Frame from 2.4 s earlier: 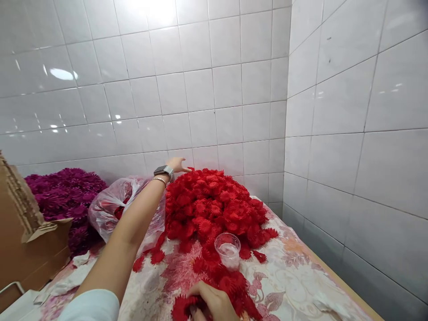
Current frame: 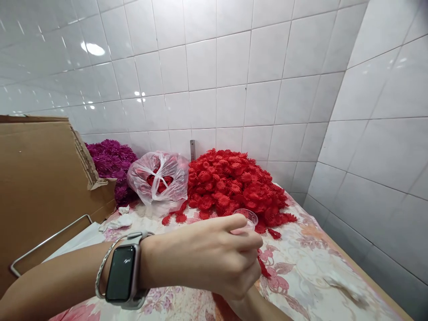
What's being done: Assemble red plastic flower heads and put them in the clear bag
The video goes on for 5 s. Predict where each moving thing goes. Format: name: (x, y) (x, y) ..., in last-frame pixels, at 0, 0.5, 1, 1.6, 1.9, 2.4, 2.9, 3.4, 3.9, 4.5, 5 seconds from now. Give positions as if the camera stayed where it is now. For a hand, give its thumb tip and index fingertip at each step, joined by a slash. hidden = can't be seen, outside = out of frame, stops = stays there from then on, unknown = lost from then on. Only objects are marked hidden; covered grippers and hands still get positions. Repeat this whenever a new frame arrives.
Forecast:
stack of red plastic petals: hidden (202, 258) (203, 268) (203, 266) (201, 266) outside outside (286, 198) (281, 201) (278, 203) (272, 205)
bunch of loose red plastic petals: (262, 266) (262, 266) (262, 266) (262, 266) (262, 266) (246, 272) (225, 256) (228, 256) (219, 246) (221, 219) (215, 219)
right hand: (216, 274)/(209, 261) (209, 267)/(201, 269) (210, 279)/(196, 276) (208, 277)/(197, 277) (207, 283)/(196, 282) outside outside (281, 199)/(278, 192) (277, 201)/(272, 194) (274, 204)/(268, 198) (267, 200)/(265, 198)

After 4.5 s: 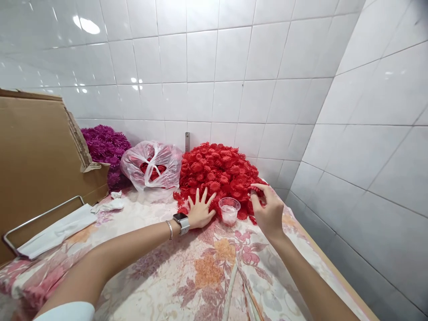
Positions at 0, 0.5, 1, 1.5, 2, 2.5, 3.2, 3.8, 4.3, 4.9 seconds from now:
stack of red plastic petals: (257, 192) (253, 194) (212, 215) (199, 230) (201, 231) (200, 230) (200, 234) (201, 234) (201, 232) (209, 231)
left hand: (215, 212)/(215, 194) (214, 198)/(213, 193) (200, 203)/(202, 206) (197, 232)/(202, 229) (197, 234)/(202, 231) (199, 231)/(200, 230) (199, 234)/(200, 233) (202, 242)/(202, 235) (201, 237)/(202, 228) (194, 220)/(194, 220)
right hand: (254, 193)/(250, 188) (249, 190)/(248, 188) (211, 214)/(206, 212) (202, 232)/(194, 233) (206, 233)/(199, 235) (206, 235)/(197, 222) (205, 232)/(202, 235) (202, 233)/(207, 245) (200, 235)/(194, 228) (203, 231)/(202, 228)

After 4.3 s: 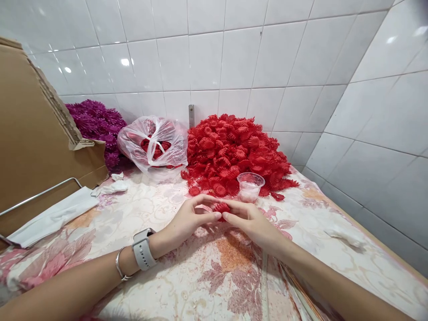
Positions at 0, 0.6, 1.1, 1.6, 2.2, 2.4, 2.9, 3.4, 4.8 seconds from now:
stack of red plastic petals: (221, 210) (230, 208) (228, 216) (231, 213) (220, 213) (217, 215) (212, 211) (216, 208) (229, 220)
left hand: (223, 215)/(221, 205) (211, 196)/(210, 197) (223, 214)/(222, 215) (223, 211)/(222, 216) (224, 215)/(227, 208) (220, 212)/(216, 208) (211, 213)/(208, 205) (214, 208)/(217, 203) (225, 217)/(221, 219)
right hand: (221, 212)/(213, 206) (224, 208)/(222, 205) (218, 214)/(226, 217) (221, 217)/(238, 225) (227, 221)/(218, 227) (228, 219)/(223, 229) (236, 211)/(241, 216) (236, 204)/(229, 198) (224, 220)/(226, 226)

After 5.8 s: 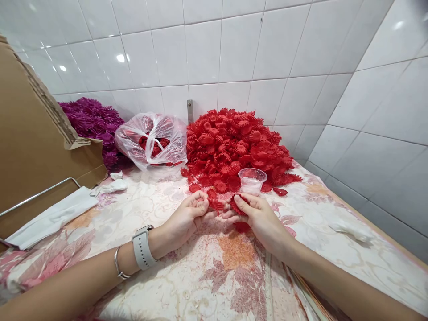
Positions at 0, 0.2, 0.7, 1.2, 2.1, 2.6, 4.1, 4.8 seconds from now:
stack of red plastic petals: (237, 204) (235, 204) (235, 206) (236, 216) (231, 206) (235, 200) (233, 203) (232, 205)
left hand: (217, 204)/(207, 207) (214, 199)/(209, 200) (216, 202)/(214, 201) (229, 221)/(222, 221) (219, 209)/(222, 210) (214, 204)/(208, 199) (213, 202)/(223, 201) (213, 199)/(218, 203)
right hand: (230, 195)/(230, 206) (229, 196)/(225, 200) (228, 203)/(220, 201) (224, 219)/(234, 226) (225, 202)/(223, 205) (231, 198)/(231, 203) (229, 196)/(228, 204) (229, 200)/(226, 205)

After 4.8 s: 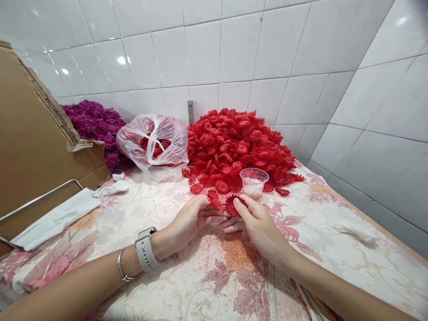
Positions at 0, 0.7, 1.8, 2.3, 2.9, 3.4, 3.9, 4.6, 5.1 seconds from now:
stack of red plastic petals: (233, 205) (229, 212) (234, 205) (230, 215) (239, 203) (240, 207) (237, 209) (232, 211) (245, 198)
left hand: (215, 200)/(220, 203) (226, 213)/(223, 223) (219, 203)/(217, 199) (225, 211)/(220, 213) (220, 205)/(211, 210) (218, 207)/(212, 213) (220, 206)/(214, 209) (228, 215)/(227, 226) (214, 195)/(217, 203)
right hand: (231, 200)/(227, 205) (229, 203)/(228, 214) (227, 203)/(227, 208) (223, 217)/(222, 217) (231, 199)/(227, 200) (232, 203)/(224, 208) (229, 203)/(226, 208) (227, 209)/(225, 218) (237, 191)/(239, 200)

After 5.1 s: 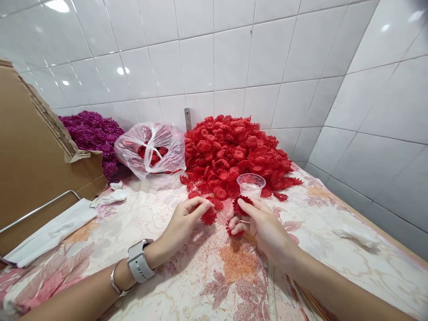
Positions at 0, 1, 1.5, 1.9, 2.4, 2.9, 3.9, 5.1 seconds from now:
stack of red plastic petals: (242, 206) (234, 220) (226, 220) (236, 210) (236, 213) (234, 209) (227, 216) (233, 211)
left hand: (211, 203)/(215, 211) (226, 229)/(221, 226) (221, 219)/(216, 221) (217, 215)/(214, 217) (217, 213)/(218, 217) (202, 203)/(205, 192) (220, 221)/(223, 223) (216, 210)/(215, 215)
right hand: (234, 199)/(236, 208) (221, 219)/(229, 228) (221, 219)/(222, 227) (229, 203)/(228, 215) (229, 206)/(227, 214) (229, 207)/(230, 213) (221, 217)/(215, 220) (228, 203)/(226, 211)

